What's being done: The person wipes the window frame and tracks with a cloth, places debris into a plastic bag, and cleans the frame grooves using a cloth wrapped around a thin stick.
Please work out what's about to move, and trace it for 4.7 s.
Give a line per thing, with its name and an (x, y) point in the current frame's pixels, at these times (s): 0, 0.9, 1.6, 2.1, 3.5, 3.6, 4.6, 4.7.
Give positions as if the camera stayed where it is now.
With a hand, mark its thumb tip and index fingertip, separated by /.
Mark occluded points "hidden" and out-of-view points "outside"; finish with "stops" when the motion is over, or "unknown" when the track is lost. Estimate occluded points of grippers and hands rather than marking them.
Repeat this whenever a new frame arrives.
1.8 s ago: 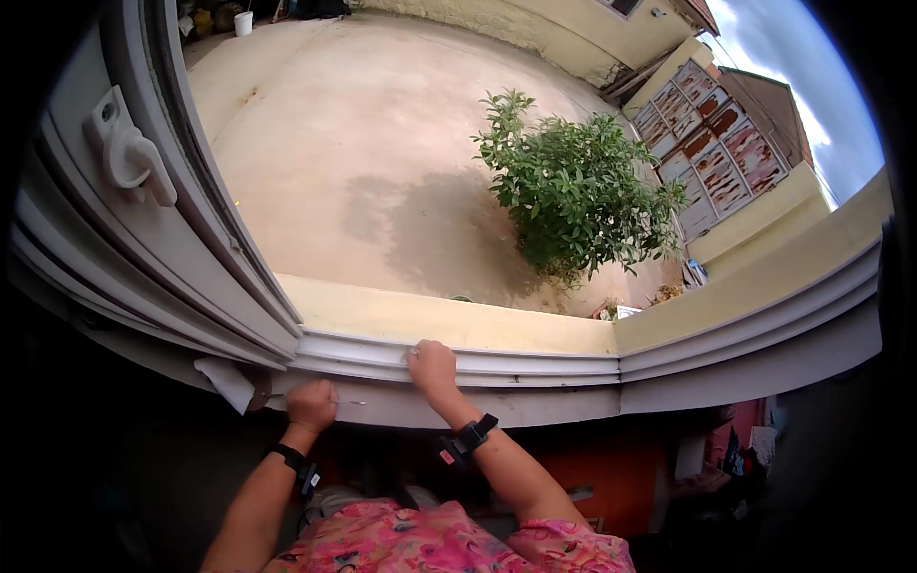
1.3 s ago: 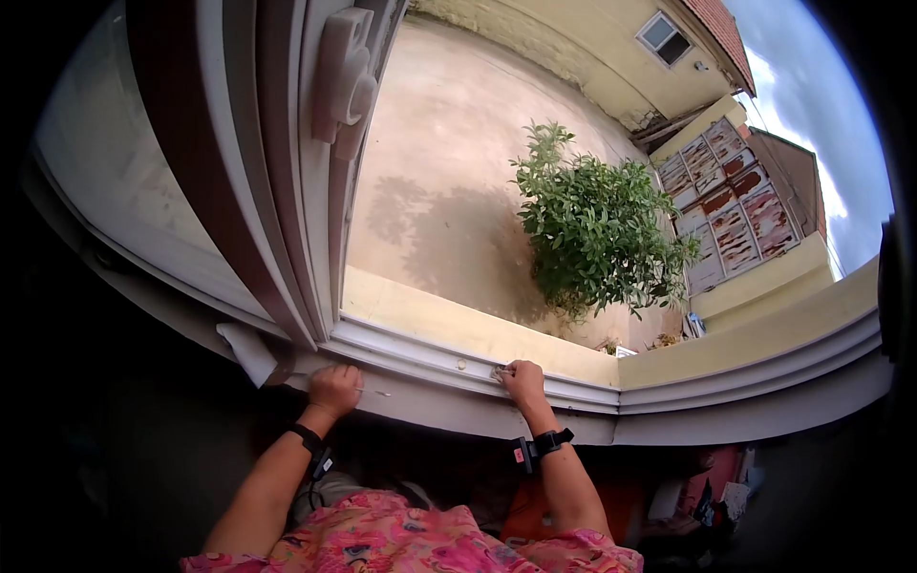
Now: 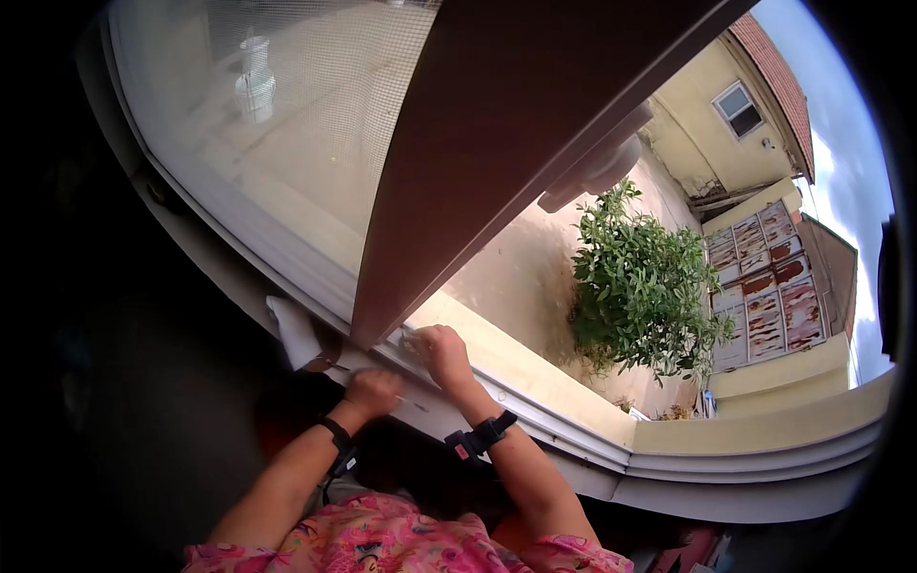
small crumpled cloth: (410, 340) hidden (407, 336) (450, 364) (465, 363) (500, 386) (420, 343) (415, 342)
right hand: (417, 341)/(415, 336) (413, 340)/(412, 339) (418, 343)/(417, 342) (460, 374)/(454, 372) (475, 373)/(478, 370) (507, 393)/(510, 391) (425, 353)/(424, 347) (432, 352)/(427, 345)

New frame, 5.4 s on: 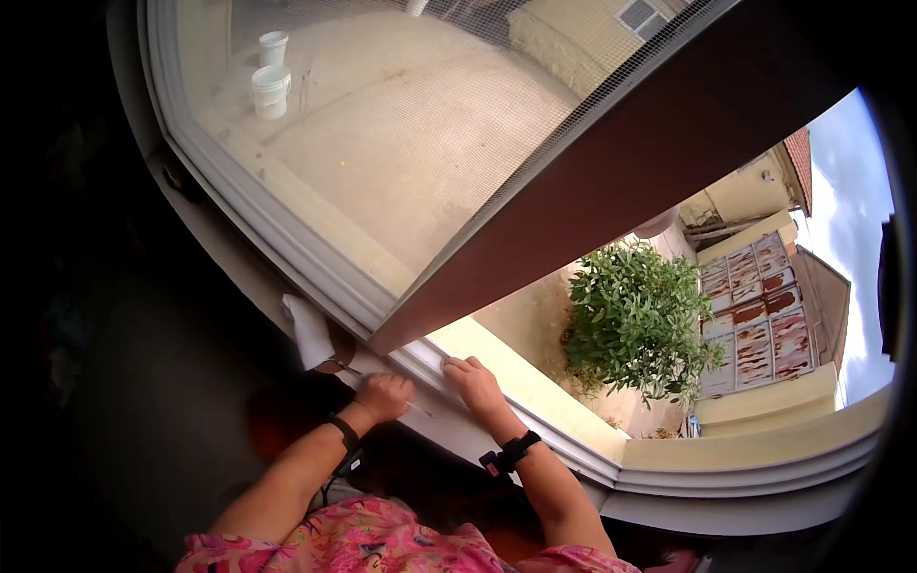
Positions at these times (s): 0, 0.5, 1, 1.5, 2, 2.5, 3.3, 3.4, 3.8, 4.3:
small crumpled cloth: (446, 364) (445, 358) (445, 351) (430, 354) (504, 400) (445, 363) (442, 361) (438, 361) (429, 353) (479, 382)
right hand: (456, 380)/(447, 372) (423, 340)/(420, 334) (449, 355)/(448, 347) (440, 369)/(436, 363) (512, 405)/(510, 400) (450, 368)/(449, 364) (463, 365)/(453, 359) (460, 371)/(451, 363) (440, 368)/(433, 361) (484, 394)/(478, 385)

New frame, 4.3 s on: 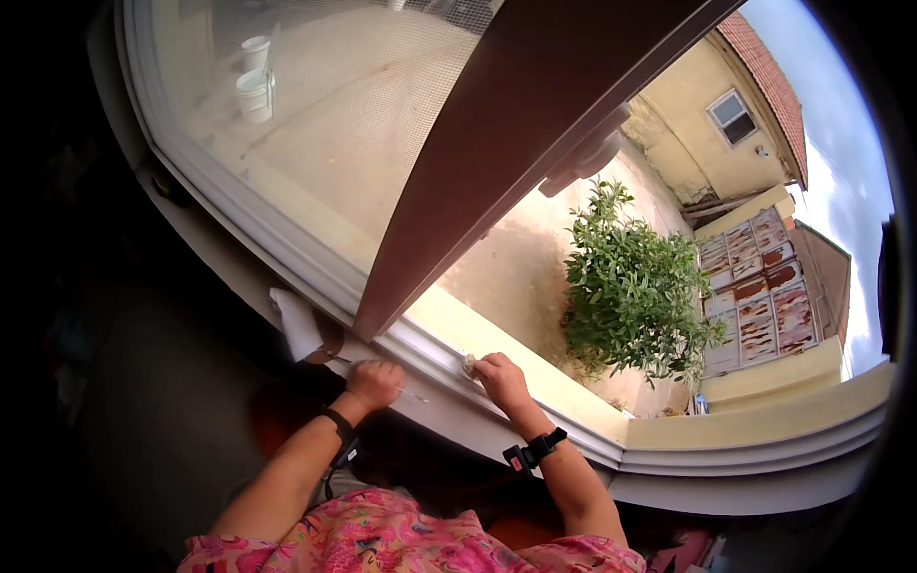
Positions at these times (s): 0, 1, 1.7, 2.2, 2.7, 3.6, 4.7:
small crumpled cloth: (470, 365) (524, 384) (523, 401) (449, 358) (529, 397) (540, 413) (621, 460)
right hand: (475, 377)/(469, 368) (527, 386)/(528, 383) (532, 404)/(529, 399) (452, 359)/(456, 363) (537, 400)/(534, 398) (548, 414)/(550, 419) (629, 462)/(628, 463)

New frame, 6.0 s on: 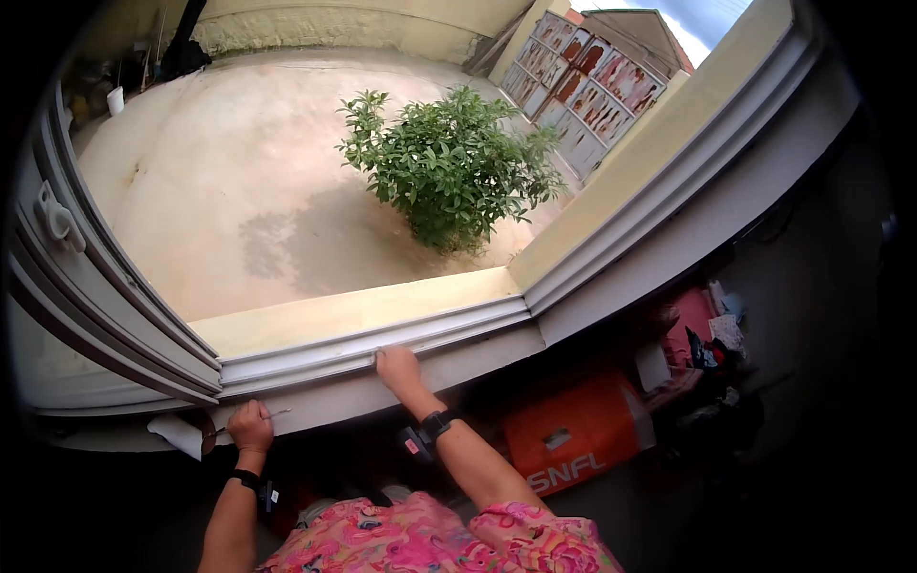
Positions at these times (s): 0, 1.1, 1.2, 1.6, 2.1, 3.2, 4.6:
small crumpled cloth: (378, 355) (525, 315) (519, 317) (508, 323) (486, 328) (502, 311) (429, 330)
right hand: (385, 350)/(388, 356) (527, 316)/(530, 319) (519, 316)/(523, 319) (507, 319)/(512, 324) (488, 325)/(492, 330) (501, 310)/(506, 310) (428, 333)/(435, 333)

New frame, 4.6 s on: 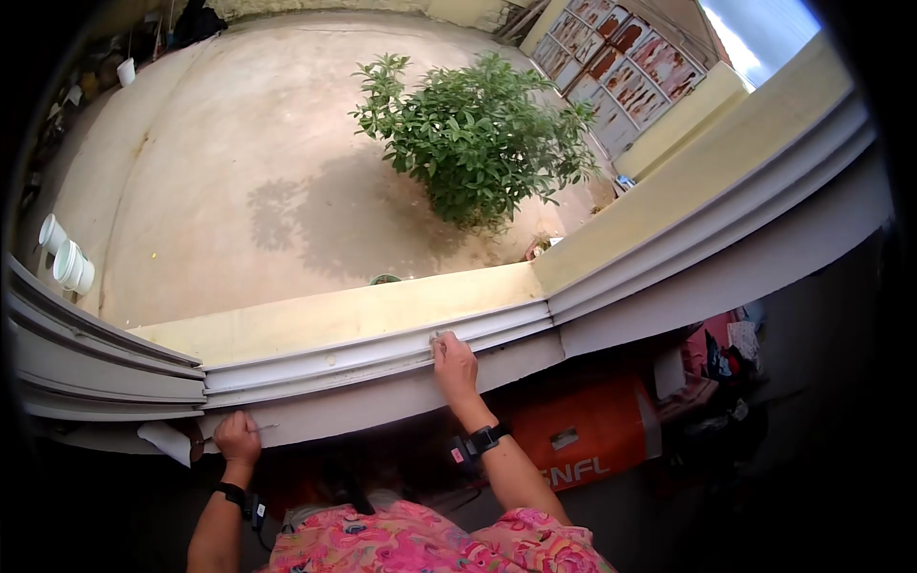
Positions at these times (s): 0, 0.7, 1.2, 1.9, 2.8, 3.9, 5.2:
small crumpled cloth: (437, 340) (476, 331) (459, 331) (338, 359) (376, 329) (520, 316) (219, 380)
thin metal stick: (241, 433) (241, 432) (242, 433) (241, 432) (242, 432) (242, 433) (217, 455)
left hand: (244, 419)/(243, 427) (247, 420)/(246, 426) (247, 417)/(245, 425) (247, 418)/(246, 426) (247, 418)/(246, 425) (245, 419)/(244, 426) (230, 446)/(230, 452)
right hand: (435, 343)/(443, 343) (472, 331)/(480, 333) (456, 334)/(463, 337) (336, 364)/(343, 364) (372, 328)/(383, 331) (522, 310)/(520, 313) (220, 378)/(225, 373)

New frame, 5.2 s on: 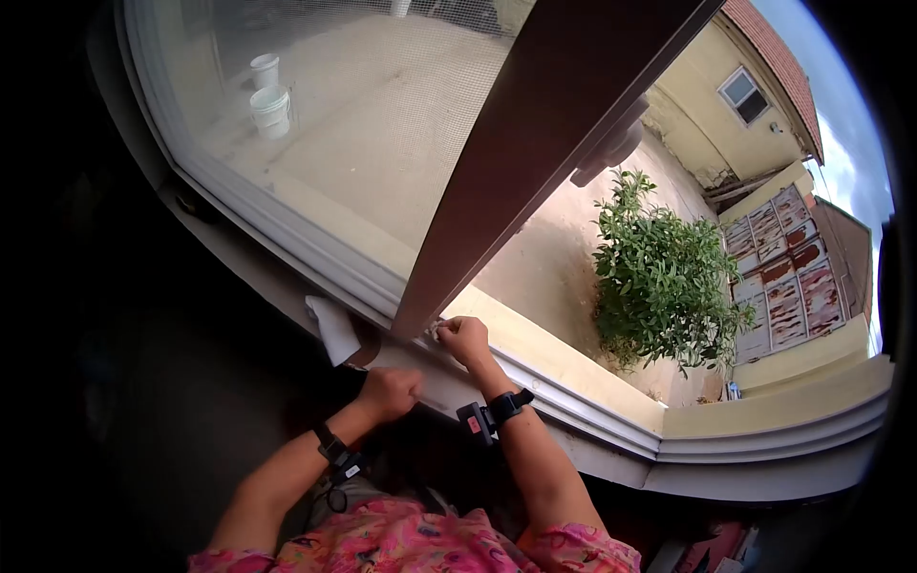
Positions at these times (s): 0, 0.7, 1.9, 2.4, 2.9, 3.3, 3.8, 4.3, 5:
small crumpled cloth: (434, 329) (430, 340) (484, 359) (628, 436) (618, 444) (588, 429) (542, 404) (598, 433) (601, 438)
thin metal stick: (393, 382) (221, 391) (229, 386) (237, 380) (251, 380) (239, 392) (240, 394) (232, 394) (256, 382)
left hand: (416, 386)/(411, 390) (226, 384)/(230, 402) (232, 382)/(237, 397) (238, 380)/(242, 393) (255, 379)/(254, 393) (240, 390)/(242, 404) (240, 390)/(242, 403) (233, 391)/(235, 406) (258, 381)/(254, 393)
right hand: (440, 330)/(442, 329) (434, 332)/(434, 332) (488, 359)/(488, 359) (632, 438)/(629, 441) (625, 437)/(626, 440) (611, 433)/(611, 434) (546, 402)/(550, 403) (606, 433)/(600, 428) (605, 434)/(606, 434)

